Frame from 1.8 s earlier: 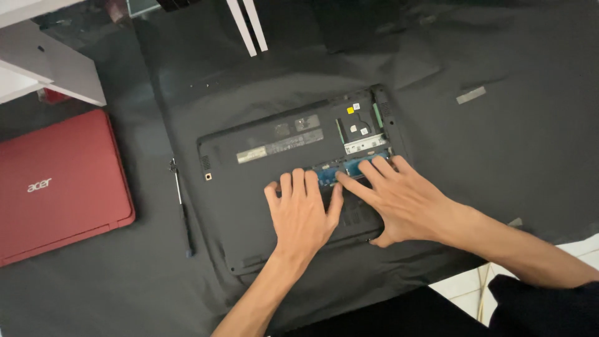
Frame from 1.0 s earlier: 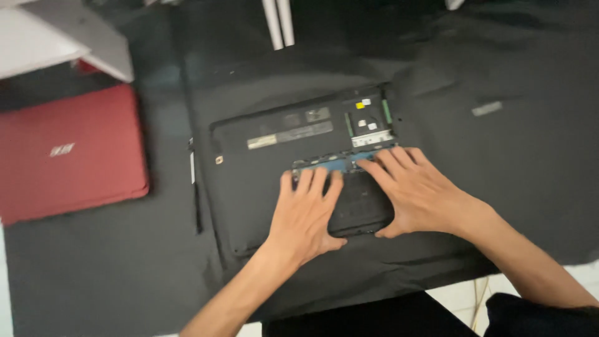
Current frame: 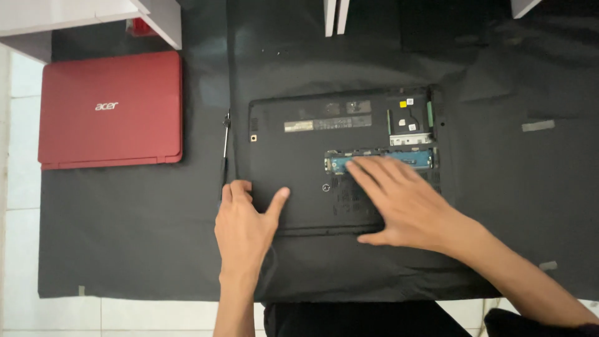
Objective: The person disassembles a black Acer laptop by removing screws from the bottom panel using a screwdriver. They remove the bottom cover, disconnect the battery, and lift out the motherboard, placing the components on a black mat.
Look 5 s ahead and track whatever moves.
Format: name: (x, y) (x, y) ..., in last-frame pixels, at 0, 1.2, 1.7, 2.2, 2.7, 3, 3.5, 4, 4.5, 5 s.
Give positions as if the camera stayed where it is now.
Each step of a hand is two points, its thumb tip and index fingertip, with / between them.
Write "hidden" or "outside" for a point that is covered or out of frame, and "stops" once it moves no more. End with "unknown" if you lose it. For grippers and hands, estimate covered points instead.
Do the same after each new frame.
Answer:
black laptop bottom cover: (342, 161) (346, 168) outside (454, 162) (424, 182) (486, 133) (572, 129) outside outside outside
left hand: (286, 192)/(248, 190) (228, 177)/(251, 185) (318, 190)/(322, 158) (321, 184)/(327, 171) (311, 172)/(307, 154) (351, 132)/(347, 103) (461, 32)/(480, 13) (522, 11)/outside (514, 27)/(528, 3) (515, 28)/(525, 9)
right hand: (361, 240)/(354, 160) (367, 249)/(358, 154) outside (561, 210)/(513, 177) (534, 196)/(516, 178) (558, 179)/(552, 161) (559, 226)/(561, 221) (577, 218)/(572, 221) outside/(588, 219) outside

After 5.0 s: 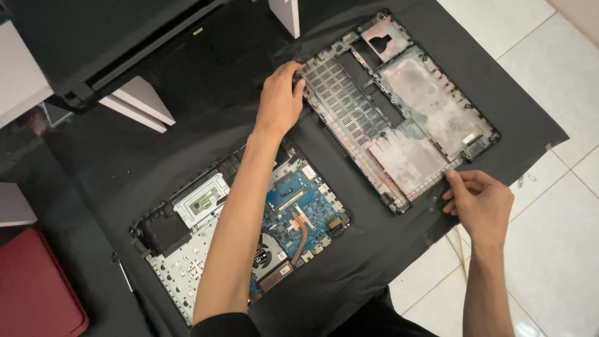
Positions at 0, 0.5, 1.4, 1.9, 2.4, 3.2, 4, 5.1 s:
black laptop bottom cover: (397, 112) (398, 108) (400, 100) (396, 98) (398, 97) (371, 128) stops
left hand: (302, 80)/(300, 65) (307, 80)/(305, 66) (256, 93)/(217, 68) (262, 92)/(249, 75) (248, 111)/(242, 90) (182, 253)/(179, 242) (198, 247)/(199, 235) (195, 252)/(194, 239)
right hand: (449, 171)/(449, 179) (455, 166)/(454, 171) (392, 174)/(404, 155) (373, 181)/(372, 161) (375, 178)/(374, 160) (250, 237)/(237, 213) (242, 233)/(227, 218) (241, 235)/(227, 221)

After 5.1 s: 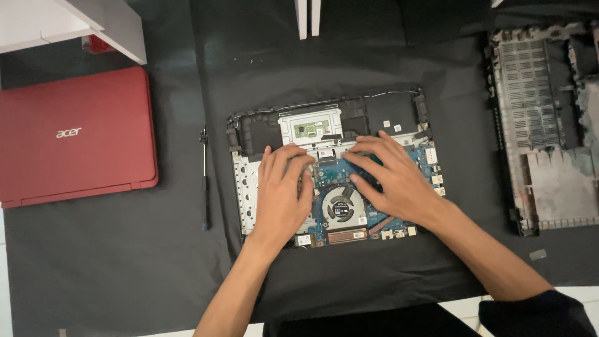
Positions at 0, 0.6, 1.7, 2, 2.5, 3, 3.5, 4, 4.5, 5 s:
black laptop body with motherboard: (334, 168) (334, 168) (334, 168) (336, 168) (337, 168) (326, 156) (327, 157) (337, 160) stops
black-handled screwdriver: (205, 179) (205, 179) (205, 179) (205, 179) (205, 179) (205, 179) (204, 179) (177, 168) (274, 138) (318, 129)
left hand: (306, 174)/(311, 161) (297, 177)/(311, 161) (299, 172)/(305, 158) (232, 155)/(220, 156) (226, 160)/(224, 165) (214, 157)/(211, 146) (208, 189)/(190, 184) (181, 182)/(172, 177) (311, 156)/(290, 140) (374, 156)/(360, 149)
right hand: (354, 178)/(345, 157) (358, 176)/(356, 155) (410, 122)/(396, 118) (428, 113)/(434, 101) (434, 115)/(435, 111) (433, 122)/(432, 105) (422, 124)/(425, 114) (423, 124)/(428, 120) (392, 176)/(392, 139) (372, 227)/(371, 171)

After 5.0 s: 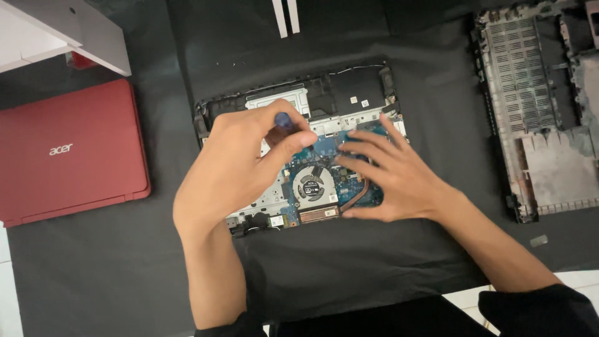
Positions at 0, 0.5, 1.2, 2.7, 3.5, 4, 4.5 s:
black-handled screwdriver: (285, 124) (297, 123) (316, 131) hidden hidden hidden hidden
left hand: (312, 134)/(302, 131) (321, 136)/(309, 133) (335, 140)/(328, 112) (301, 173)/(311, 155) (304, 184)/(322, 150) (306, 175)/(310, 160) (294, 180)/(305, 145)

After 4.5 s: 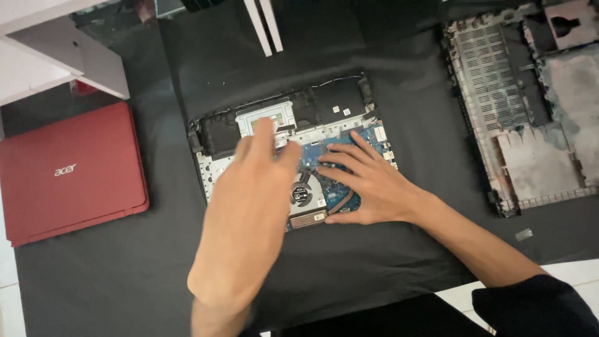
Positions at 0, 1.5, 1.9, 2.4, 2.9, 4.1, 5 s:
black-handled screwdriver: hidden (133, 171) (88, 188) (106, 184) (238, 195) (256, 200) hidden
left hand: (278, 184)/(286, 150) (119, 179)/(105, 172) (69, 196)/(56, 194) (89, 192)/(79, 183) (252, 206)/(244, 199) (271, 208)/(262, 201) (261, 233)/(271, 206)
right hand: (328, 222)/(319, 169) (293, 139)/(288, 132) (220, 88)/(212, 84) (275, 127)/(265, 110) (322, 230)/(282, 174) (318, 229)/(283, 177) (317, 229)/(289, 177)

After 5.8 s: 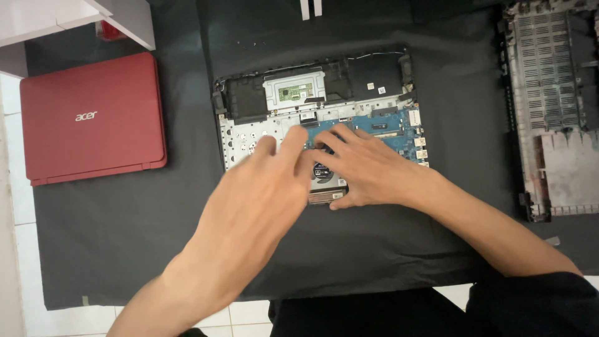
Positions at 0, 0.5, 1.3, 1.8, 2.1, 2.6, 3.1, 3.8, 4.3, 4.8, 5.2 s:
black-handled screwdriver: hidden hidden hidden hidden hidden hidden (277, 178) (279, 160) (197, 151) (135, 161) (136, 153)
left hand: (267, 200)/(283, 167) (285, 188)/(282, 179) (295, 178)/(283, 169) (287, 182)/(272, 178) (269, 182)/(272, 162) (284, 180)/(263, 165) (272, 187)/(271, 164) (277, 160)/(251, 163) (189, 149)/(165, 150) (121, 161)/(101, 165) (122, 154)/(98, 153)
right hand: (336, 208)/(313, 156) (334, 209)/(313, 149) (343, 193)/(318, 146) (344, 192)/(318, 146) (344, 193)/(318, 146) (343, 195)/(317, 147) (341, 190)/(321, 147) (329, 171)/(325, 160) (329, 146)/(331, 140) (251, 53)/(250, 51) (310, 61)/(298, 52)

